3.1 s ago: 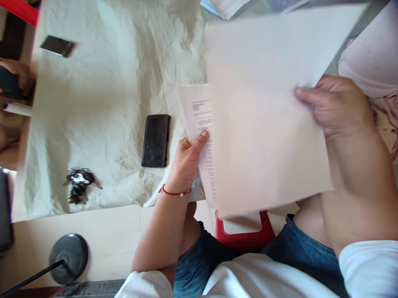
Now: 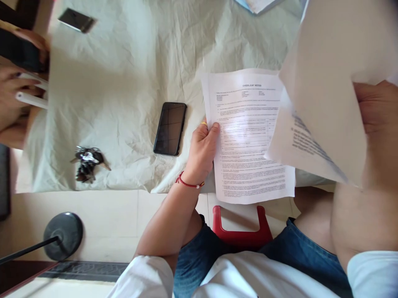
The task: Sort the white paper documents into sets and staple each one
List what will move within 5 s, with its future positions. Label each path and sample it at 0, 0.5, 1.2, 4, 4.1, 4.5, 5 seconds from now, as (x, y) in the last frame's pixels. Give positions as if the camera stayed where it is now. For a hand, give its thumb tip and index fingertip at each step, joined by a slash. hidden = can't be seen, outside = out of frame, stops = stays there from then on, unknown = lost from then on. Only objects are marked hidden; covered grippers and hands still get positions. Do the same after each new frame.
stack of white printed documents: (248, 137) (250, 139) (222, 137) (256, 135) (255, 135) (238, 131) (216, 134)
white sheets with blank top page: (326, 95) (309, 102) (287, 111) hidden hidden (316, 129) (284, 115)
left hand: (225, 118)/(224, 124) (223, 119)/(222, 124) (218, 116)/(217, 119) (227, 121)/(226, 122) (227, 121)/(225, 122) (223, 121)/(222, 121) (226, 120)/(223, 126)

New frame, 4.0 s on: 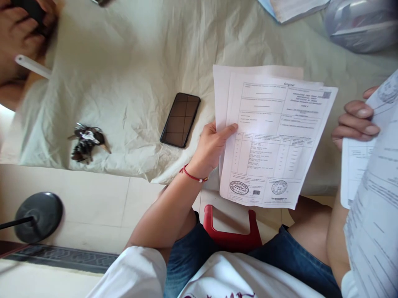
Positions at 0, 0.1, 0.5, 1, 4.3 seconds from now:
stack of white printed documents: (271, 139) (269, 139) (252, 133) (230, 133) (253, 138)
white sheets with blank top page: hidden hidden (326, 141) (296, 124) (329, 119)

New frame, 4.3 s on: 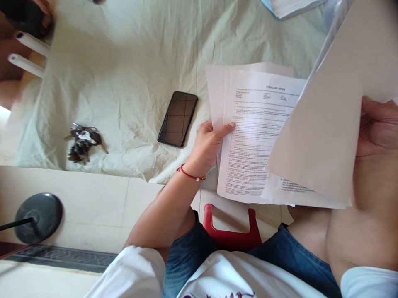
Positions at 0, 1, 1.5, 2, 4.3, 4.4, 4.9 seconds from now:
stack of white printed documents: (252, 137) (237, 133) (232, 133) (229, 124) (259, 139) stops
white sheets with blank top page: (330, 116) (311, 103) (302, 108) (299, 108) (389, 177) (389, 181) (377, 217)
left hand: (242, 120)/(235, 119) (242, 121)/(236, 119) (242, 120)/(235, 119) (235, 121)/(233, 121) (231, 109)/(233, 117) stops
right hand: (353, 112)/(384, 80) (348, 111)/(372, 103) (344, 106)/(357, 97) (340, 101)/(347, 93) (371, 89)/(356, 90) (382, 90)/(360, 95) (380, 97)/(364, 110)

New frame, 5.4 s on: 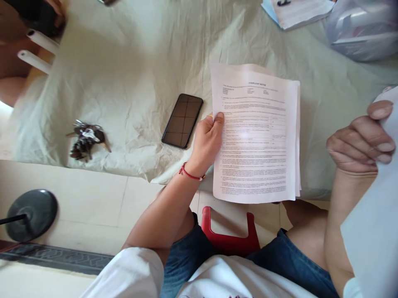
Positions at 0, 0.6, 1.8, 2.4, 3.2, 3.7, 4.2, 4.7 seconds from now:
stack of white printed documents: (256, 135) (258, 140) (259, 139) (234, 145) (233, 153) (273, 156) (267, 152) (281, 147)
white sheets with blank top page: (378, 215) (383, 204) hidden (280, 142) hidden hidden hidden hidden
left hand: (228, 109)/(228, 123) (231, 111)/(232, 127) (232, 110)/(239, 119) (235, 110)/(239, 124) (234, 117)/(240, 128) (230, 107)/(240, 124) (241, 118)/(243, 130) (241, 110)/(244, 118)

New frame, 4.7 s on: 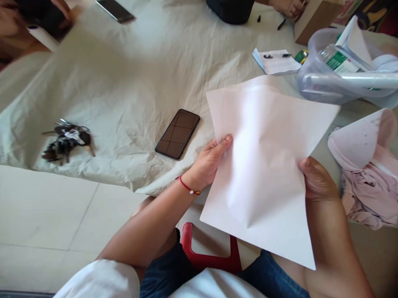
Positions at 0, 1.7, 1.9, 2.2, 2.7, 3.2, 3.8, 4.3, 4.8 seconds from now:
stack of white printed documents: (264, 166) (275, 151) (272, 153) (266, 154) (262, 154) (259, 150) (257, 152) (257, 149) (265, 133)
left hand: (234, 134)/(236, 138) (226, 130)/(228, 142) (226, 131)/(229, 142) (221, 128)/(228, 138) (221, 134)/(222, 139) (221, 133)/(223, 137) unknown

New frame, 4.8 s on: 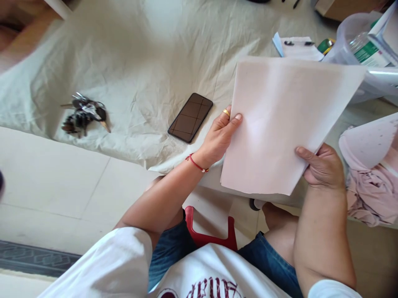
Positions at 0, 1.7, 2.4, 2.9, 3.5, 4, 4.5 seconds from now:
stack of white printed documents: (280, 123) (312, 84) (303, 92) (307, 100) (311, 102) (299, 107) (296, 114)
right hand: (293, 148)/(297, 138) (285, 153)/(297, 135) (297, 137)/(302, 131) (302, 134)/(306, 130) (307, 133)/(308, 131) (298, 133)/(298, 133) (298, 134)/(299, 136)

